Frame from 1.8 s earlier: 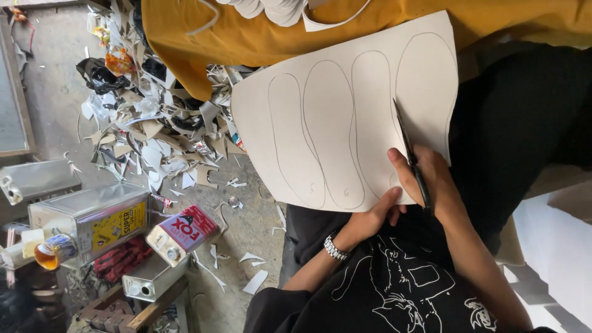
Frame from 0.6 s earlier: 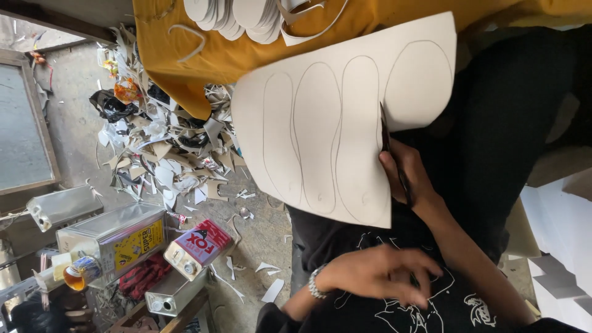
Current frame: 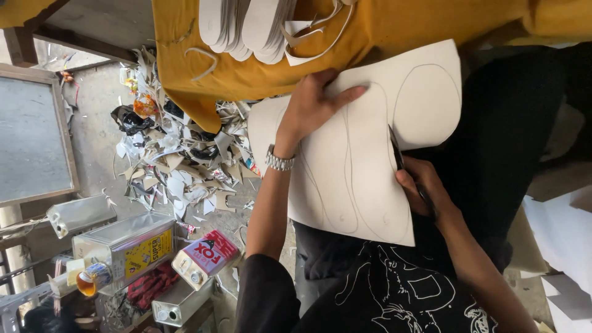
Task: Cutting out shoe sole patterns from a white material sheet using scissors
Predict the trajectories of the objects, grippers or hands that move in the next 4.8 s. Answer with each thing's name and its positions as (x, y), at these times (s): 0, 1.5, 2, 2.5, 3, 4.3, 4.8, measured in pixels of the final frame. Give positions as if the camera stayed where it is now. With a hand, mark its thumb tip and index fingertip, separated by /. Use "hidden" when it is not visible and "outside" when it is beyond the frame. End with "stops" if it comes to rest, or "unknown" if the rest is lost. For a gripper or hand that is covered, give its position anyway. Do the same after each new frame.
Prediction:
black-handled scissors: (400, 161) (386, 189) (372, 159) (375, 159) (375, 162) (378, 154) (379, 155)
large white sheet with sole outlines: (344, 153) (324, 168) (333, 168) (343, 177) (345, 183) (351, 191) (352, 196)
left hand: (364, 92)/(341, 86) (312, 111)/(315, 128) (305, 98)/(311, 92) (294, 113)/(299, 132) (307, 125)/(308, 138) (315, 137)/(318, 144) (319, 139)/(319, 149)
right hand: (398, 171)/(392, 182) (370, 197)/(384, 193) (377, 183)/(363, 174) (375, 197)/(370, 186) (374, 199)/(382, 206) (374, 190)/(384, 192) (371, 188)/(387, 207)

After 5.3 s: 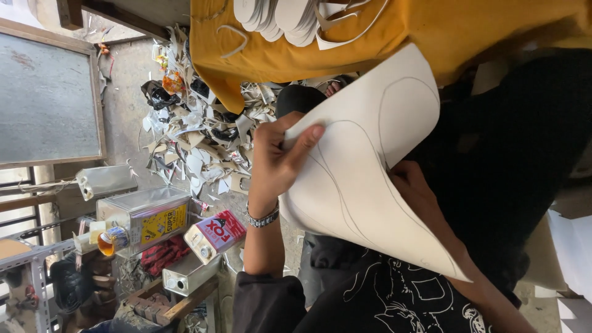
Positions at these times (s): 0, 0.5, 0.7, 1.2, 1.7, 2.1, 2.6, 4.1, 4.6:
black-handled scissors: (385, 166) (385, 171) (385, 171) (388, 171) (396, 180) (400, 181) (393, 173) (401, 176) (415, 183)
large white sheet with sole outlines: (352, 185) (353, 193) (356, 198) (358, 201) (357, 204) (357, 209) (348, 208) (346, 225) (346, 225)
white single sole piece: hidden hidden hidden hidden hidden hidden hidden (447, 108) (409, 64)
left hand: (320, 127)/(317, 140) (324, 134)/(322, 146) (329, 143)/(324, 148) (334, 147)/(328, 153) (343, 152)/(335, 157) (348, 159)/(340, 161) (344, 160)/(336, 161) (421, 109)/(416, 104) (373, 60)/(368, 51)
right hand: (383, 178)/(382, 175) (384, 202)/(381, 207) (381, 212)/(380, 181) (386, 216)/(379, 187) (378, 201)/(382, 199) (376, 195)/(382, 192) (372, 188)/(375, 172) (380, 200)/(391, 148) (396, 199)/(407, 182)

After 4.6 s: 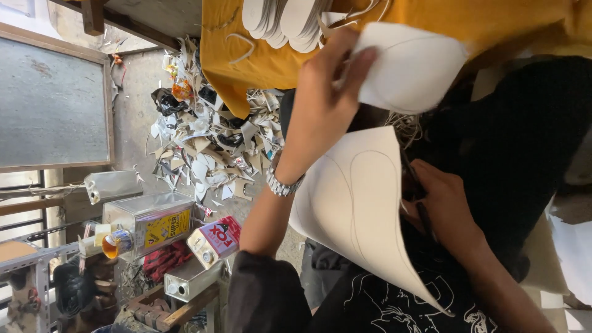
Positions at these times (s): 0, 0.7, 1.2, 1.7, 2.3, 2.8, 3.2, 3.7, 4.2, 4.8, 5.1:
black-handled scissors: (415, 187) (458, 177) (447, 129) (441, 171) (424, 199) (424, 201) (427, 201) (427, 201) (427, 198) (431, 198) (434, 198)
white single sole piece: (407, 69) (367, 130) (377, 134) (360, 151) (352, 152) (353, 155) (361, 164) (366, 170) (372, 176) (374, 181) (375, 184)
left hand: (373, 66)/(368, 58) (357, 137)/(353, 129) (359, 134)/(357, 127) (377, 164)/(374, 151) (371, 164)/(363, 152) (372, 167)/(364, 153) (379, 177)/(373, 161) (383, 186)/(379, 169) (384, 190)/(381, 173) (380, 180)/(378, 180) (378, 181)/(377, 180)
right hand: (397, 202)/(408, 186) (434, 177)/(434, 175) (413, 133)/(418, 110) (408, 179)/(411, 157) (395, 224)/(420, 215) (392, 218)/(416, 213) (389, 226)/(418, 209) (391, 229)/(413, 194) (392, 234)/(422, 201) (397, 235)/(420, 196) (400, 229)/(423, 196)

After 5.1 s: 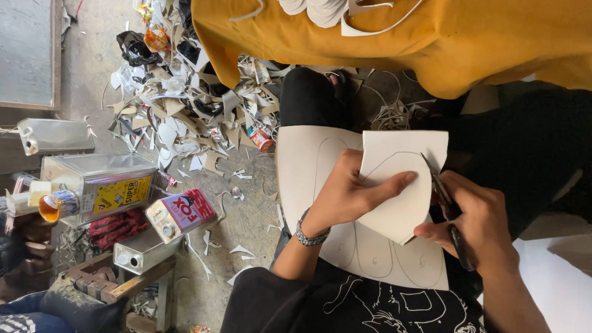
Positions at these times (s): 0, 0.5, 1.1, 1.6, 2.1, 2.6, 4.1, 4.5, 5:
black-handled scissors: (447, 205) (449, 205) (460, 210) (459, 214) (450, 209) (455, 199) (464, 210) stops
white single sole piece: (401, 185) (403, 187) (400, 192) (391, 202) (384, 207) (395, 150) (384, 162) (379, 160) (374, 155)
left hand: (407, 183)/(401, 182) (406, 188)/(398, 184) (407, 197)/(404, 192) (402, 207)/(386, 210) (365, 205)/(369, 209) (422, 191)/(432, 166) (419, 190)/(430, 178) (395, 183)/(425, 174) (409, 200)/(421, 186)
right hand: (409, 234)/(431, 201) (410, 234)/(433, 202) (416, 242)/(443, 197) (419, 250)/(443, 206) (410, 234)/(433, 201) (406, 221)/(436, 187) (415, 239)/(447, 204) (420, 248)/(452, 213) (420, 249)/(448, 211)

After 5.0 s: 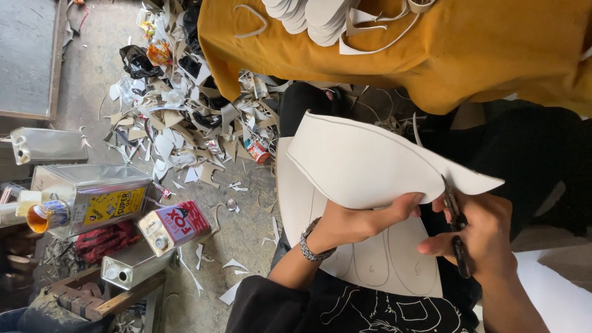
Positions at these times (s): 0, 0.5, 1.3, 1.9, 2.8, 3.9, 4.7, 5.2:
white single sole piece: (370, 163) (361, 158) (371, 156) (376, 157) (367, 147) (365, 143) (370, 143) (377, 144)
left hand: (404, 205)/(415, 192) (385, 189)/(409, 177) (406, 201)/(404, 180) (390, 179)/(384, 174) (403, 186)/(397, 169) (397, 176)/(385, 195) (403, 182)/(392, 196) (409, 188)/(405, 185)
right hand: (416, 252)/(440, 216) (414, 253)/(436, 210) (411, 244)/(436, 206) (409, 238)/(444, 215) (409, 231)/(439, 198) (403, 237)/(435, 200) (403, 231)/(439, 212) (406, 226)/(441, 208)

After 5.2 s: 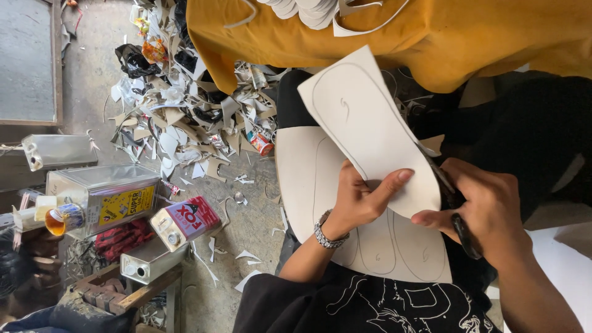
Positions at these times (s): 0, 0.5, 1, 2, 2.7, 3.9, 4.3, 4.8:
white single sole piece: (372, 134) (380, 143) (382, 143) (391, 143) (392, 150) (397, 162) (397, 170) (400, 178)
left hand: (407, 178)/(403, 175) (394, 161)/(387, 180) (402, 164)/(387, 186) (400, 177)/(396, 172) (398, 159)/(392, 181) (405, 166)/(401, 167) (407, 172)/(404, 173) (410, 181)/(410, 174)
right hand: (405, 218)/(442, 196) (399, 222)/(437, 189) (400, 226)/(435, 193) (401, 216)/(437, 194) (396, 209)/(441, 195) (395, 215)/(442, 198) (398, 219)/(441, 197) (406, 228)/(444, 196)

